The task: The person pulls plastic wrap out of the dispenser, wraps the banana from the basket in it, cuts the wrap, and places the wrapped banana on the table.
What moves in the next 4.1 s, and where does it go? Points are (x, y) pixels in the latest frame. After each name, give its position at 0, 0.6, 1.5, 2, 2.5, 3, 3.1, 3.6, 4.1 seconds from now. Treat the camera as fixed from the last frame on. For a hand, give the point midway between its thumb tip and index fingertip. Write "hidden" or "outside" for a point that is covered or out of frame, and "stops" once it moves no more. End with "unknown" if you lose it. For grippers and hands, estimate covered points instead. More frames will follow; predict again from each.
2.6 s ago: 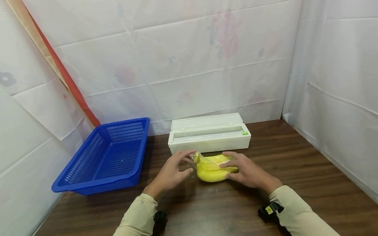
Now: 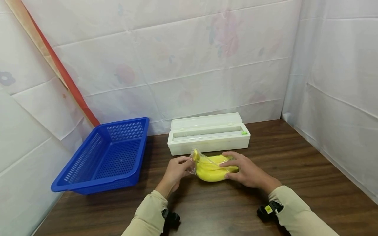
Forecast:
left hand: (189, 161) (190, 164) (189, 164) (185, 155) (186, 146) (188, 147) (187, 146) (185, 149) (188, 155)

